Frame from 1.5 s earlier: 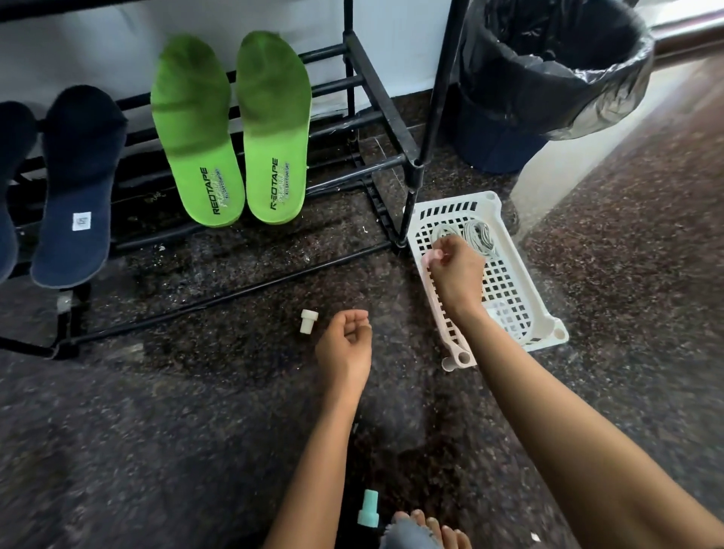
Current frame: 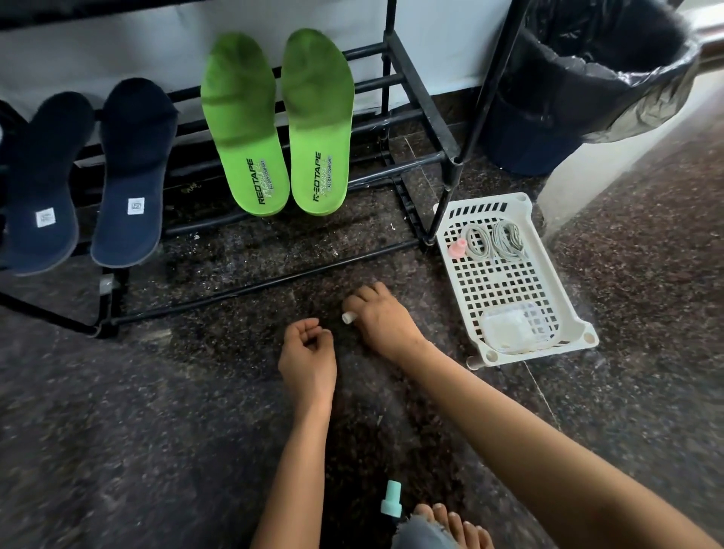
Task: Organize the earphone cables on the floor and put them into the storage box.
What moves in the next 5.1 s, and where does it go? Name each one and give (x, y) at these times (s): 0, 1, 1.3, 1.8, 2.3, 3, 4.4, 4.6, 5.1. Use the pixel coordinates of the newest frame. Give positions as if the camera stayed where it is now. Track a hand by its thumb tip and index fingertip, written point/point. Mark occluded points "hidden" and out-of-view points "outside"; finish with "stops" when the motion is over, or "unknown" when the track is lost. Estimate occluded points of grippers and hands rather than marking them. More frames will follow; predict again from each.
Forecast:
cream plastic peg: (350, 317) (465, 262) stops
teal plastic peg: (391, 499) (391, 499) (391, 499) (391, 499) (401, 510) (408, 371) (473, 283) stops
left hand: (321, 328)/(316, 320) (388, 317)/(384, 308) (383, 315)/(380, 306) (355, 335)/(351, 325) (354, 335)/(349, 325) (362, 324)/(358, 313) (432, 314)/(431, 305) (440, 313)/(439, 305) (463, 316)/(463, 308)
right hand: (359, 314)/(349, 306) (471, 272)/(463, 260) (468, 272)/(471, 257) (390, 471)/(372, 469) (390, 482)/(372, 499) (421, 376)/(418, 366) (488, 277)/(496, 262) (564, 292)/(576, 282) (583, 321)/(572, 328)

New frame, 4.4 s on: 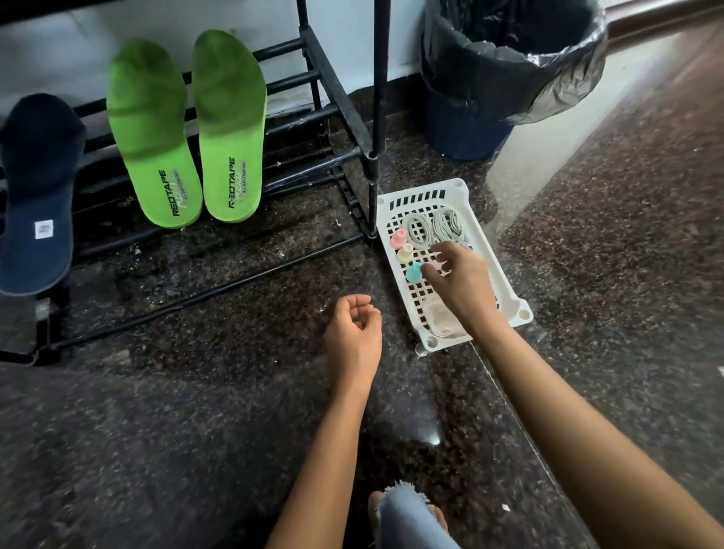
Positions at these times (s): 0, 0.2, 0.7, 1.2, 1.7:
pink plastic peg: (398, 239) (398, 239) (398, 239) (387, 193) hidden
cream plastic peg: (405, 254) (405, 254) (405, 254) (395, 206) hidden
teal plastic peg: (414, 273) (414, 273) (414, 273) (404, 221) (378, 184)
white plastic basket tray: (448, 265) (448, 265) (447, 264) (430, 215) (405, 177)
left hand: (370, 307)/(368, 299) (377, 306)/(376, 297) (400, 306)/(400, 298) (395, 282)/(395, 276) (382, 259)/(382, 252)
right hand: (424, 265)/(432, 250) (494, 274)/(506, 262) (519, 298)/(511, 306) (498, 239)/(490, 247) (467, 199)/(469, 207)

